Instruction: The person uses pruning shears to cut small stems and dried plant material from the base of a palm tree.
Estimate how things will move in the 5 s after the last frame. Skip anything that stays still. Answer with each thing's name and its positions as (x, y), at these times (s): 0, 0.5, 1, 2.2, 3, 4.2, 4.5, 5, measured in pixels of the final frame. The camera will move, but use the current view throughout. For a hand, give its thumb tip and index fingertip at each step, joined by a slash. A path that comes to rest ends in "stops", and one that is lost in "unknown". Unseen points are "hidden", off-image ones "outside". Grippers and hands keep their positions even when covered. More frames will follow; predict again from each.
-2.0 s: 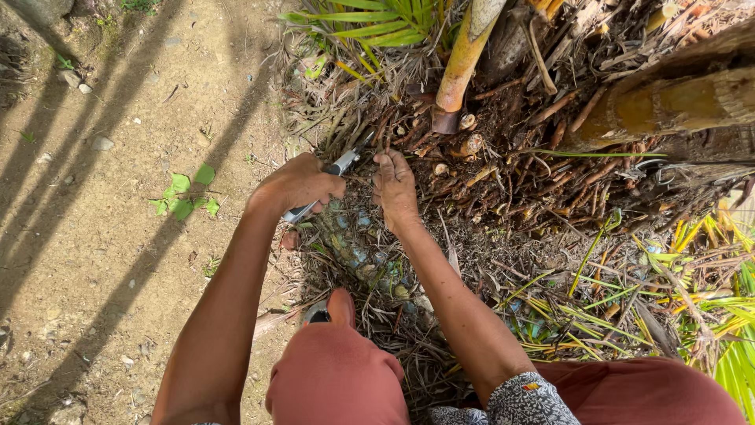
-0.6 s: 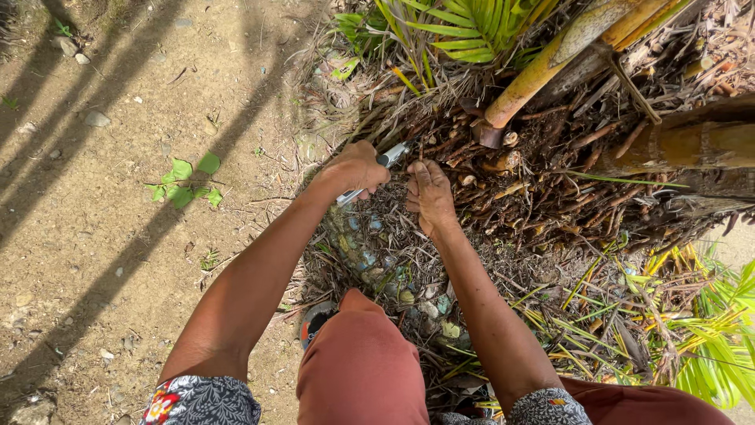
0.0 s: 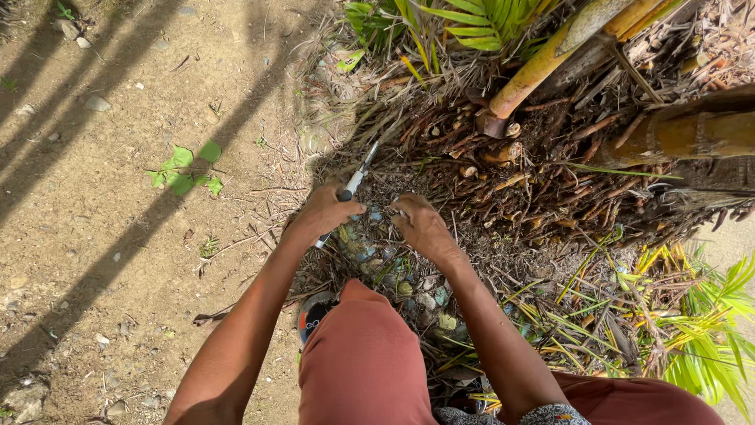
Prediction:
silver pruning shears: (352, 189) (349, 200) (357, 159) (395, 86) (418, 92) (433, 112) (387, 173) (397, 203)
bunch of dried palm leaves: (434, 100) (429, 95) (433, 94) (429, 118) (449, 139) (433, 137) (437, 170) (455, 159)
left hand: (361, 211)/(347, 204) (368, 217)/(360, 213) (364, 197)/(351, 192) (402, 107)/(393, 105) (394, 112)/(391, 107) (403, 125)/(395, 119) (382, 203)/(367, 198) (387, 232)/(386, 216)
right hand: (389, 217)/(390, 204) (411, 92)/(445, 87) (433, 108)/(430, 96) (441, 117)/(429, 117) (458, 114)/(438, 123) (429, 139)/(420, 144) (444, 184)/(443, 193) (456, 181)/(461, 181)

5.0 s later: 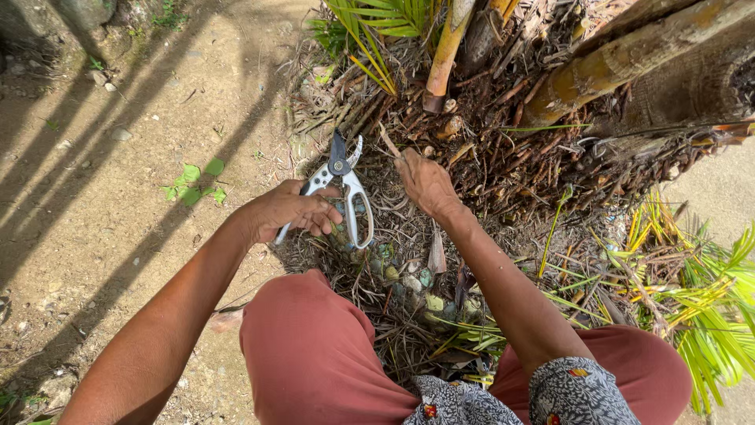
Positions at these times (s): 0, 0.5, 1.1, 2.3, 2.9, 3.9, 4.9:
silver pruning shears: (336, 183) (319, 166) (303, 170) (296, 183) (238, 188) outside (259, 47)
bunch of dried palm leaves: (392, 145) (405, 237) hidden hidden hidden hidden hidden
left hand: (326, 206)/(331, 197) (315, 194)/(334, 167) (299, 192)/(317, 173) (305, 201)/(319, 193) (253, 210)/(269, 192) (336, 13)/(345, 19) (283, 59)/(286, 70)
right hand: (395, 164)/(404, 166) (417, 246)/(429, 239) (347, 192)/(349, 199) (348, 113)/(358, 120) (404, 179)/(411, 185) outside (350, 131)/(335, 100)

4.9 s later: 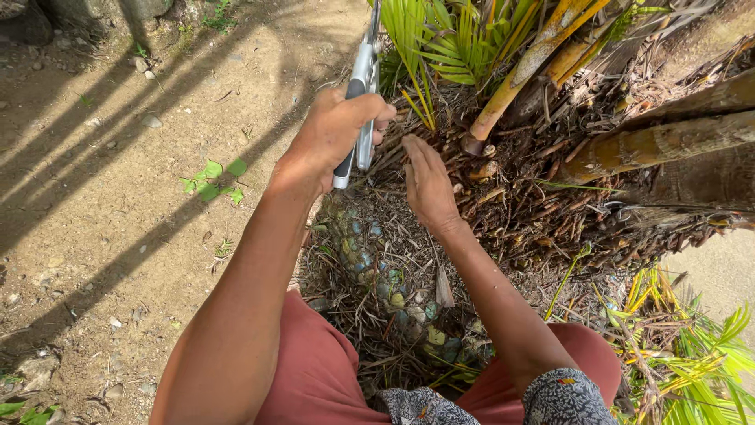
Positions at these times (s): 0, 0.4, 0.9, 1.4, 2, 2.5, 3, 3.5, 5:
silver pruning shears: (363, 89) (336, 76) (328, 67) (351, 86) (341, 89) (343, 81) (346, 97) (328, 104) (403, 160)
small green palm frond: (405, 35) (405, 35) (285, 42) (386, 50) (386, 50) (386, 50) (390, 44) (363, 50) (356, 277)
left hand: (384, 104)/(380, 112) (358, 101)/(356, 113) (348, 77)/(355, 78) (375, 106)/(369, 109) (368, 113)/(354, 121) (370, 99)/(363, 107) (370, 122)/(358, 124) (350, 134)/(341, 134) (445, 120)/(434, 124)
right hand: (404, 168)/(398, 138) (410, 117)/(444, 89) (410, 131)/(417, 91) (437, 100)/(428, 63) (418, 75)/(408, 67) (385, 149)/(376, 125) (427, 107)/(408, 96) (422, 117)/(418, 106) (392, 177)/(386, 196)

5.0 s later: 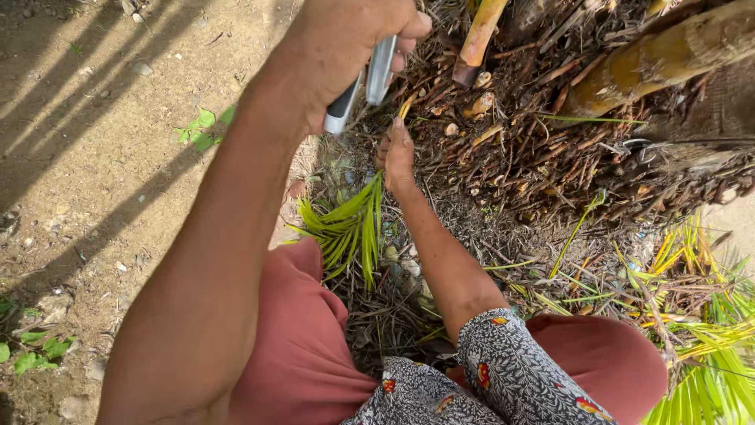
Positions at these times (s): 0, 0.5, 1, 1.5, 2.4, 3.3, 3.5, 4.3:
silver pruning shears: (368, 77) (347, 112) (352, 107) (330, 72) (351, 52) (341, 110) (315, 119) (333, 149)
small green palm frond: (352, 224) (334, 211) (333, 199) (334, 214) (347, 176) (443, 258) (602, 257) (563, 290)
left hand: (414, 19)/(407, 30) (329, 133)/(314, 127) (377, 135)/(367, 114) (367, 127)/(362, 94) (387, 91)/(381, 78) (323, 129)/(312, 121) (327, 137)/(320, 138) (340, 160)/(343, 169)
right hand: (398, 120)/(391, 141) (394, 126)/(387, 146) (390, 147)/(384, 145) (383, 152)/(373, 145) (380, 124)/(370, 140) (385, 174)/(383, 188) (460, 226)/(461, 226) (405, 65)/(413, 61)

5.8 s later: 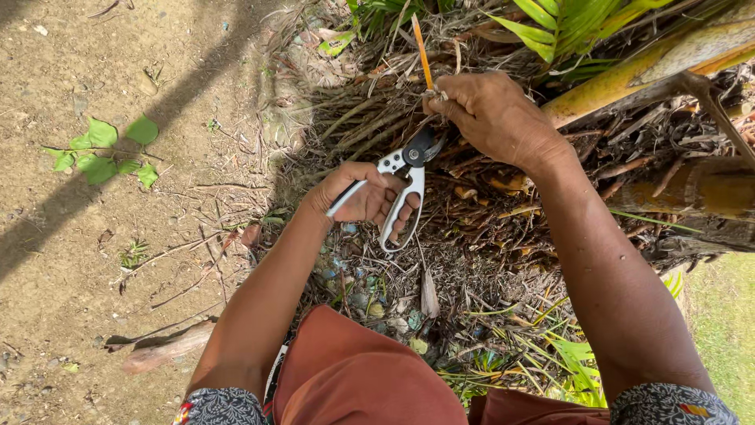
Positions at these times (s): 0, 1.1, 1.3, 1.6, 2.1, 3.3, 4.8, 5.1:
silver pruning shears: (401, 175) (284, 219) (284, 232) (298, 242) (317, 230) (385, 182) (335, 191) (299, 178)
left hand: (382, 178)/(414, 201) (309, 226)/(311, 221) (311, 256)/(295, 228) (324, 270)/(315, 238) (340, 262)/(332, 235) (402, 197)/(391, 203) (355, 223)/(341, 212) (306, 220)/(288, 204)
right hand: (429, 106)/(450, 112) (379, 246)/(357, 215) (422, 159)/(395, 137) (393, 168)/(384, 167) (394, 123)/(403, 112) (402, 189)/(389, 175) (400, 181)/(397, 144) (368, 113)/(387, 103)

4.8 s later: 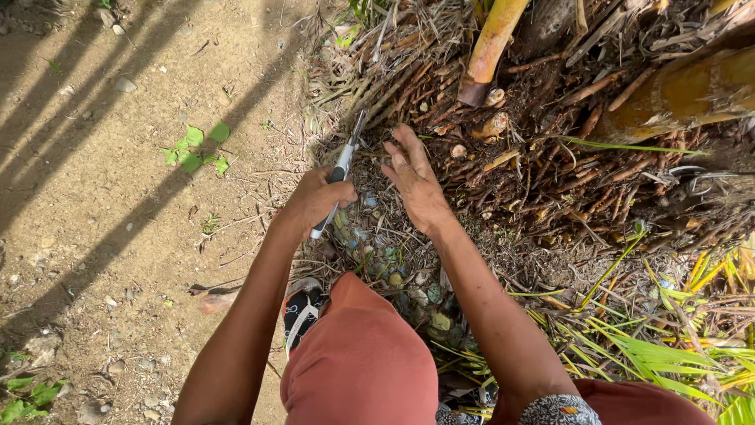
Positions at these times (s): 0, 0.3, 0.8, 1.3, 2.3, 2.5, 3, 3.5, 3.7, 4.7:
silver pruning shears: (341, 169) (306, 151) (315, 161) (363, 137) (342, 132) (373, 108) (393, 68) (408, 74) (415, 76) (257, 125)
dry brown stick: (407, 94) (407, 94) (409, 114) (408, 119) (405, 129) (405, 145) (389, 136) (391, 138) (395, 137) (389, 213)
left hand: (355, 195)/(350, 190) (305, 181)/(301, 175) (302, 192)/(303, 183) (365, 144)/(375, 162) (353, 150)/(345, 153) (364, 136)/(353, 133) (359, 86)/(348, 81) (369, 83)/(362, 81) (376, 86)/(376, 85) (253, 166)/(240, 152)
right hand: (394, 158)/(399, 132) (376, 109)/(404, 107) (396, 118)/(403, 125) (375, 172)/(384, 153) (387, 162)/(378, 171) (391, 163)/(381, 172) (370, 154)/(362, 165) (372, 155)/(364, 165) (375, 153)/(367, 164) (412, 222)/(412, 233)

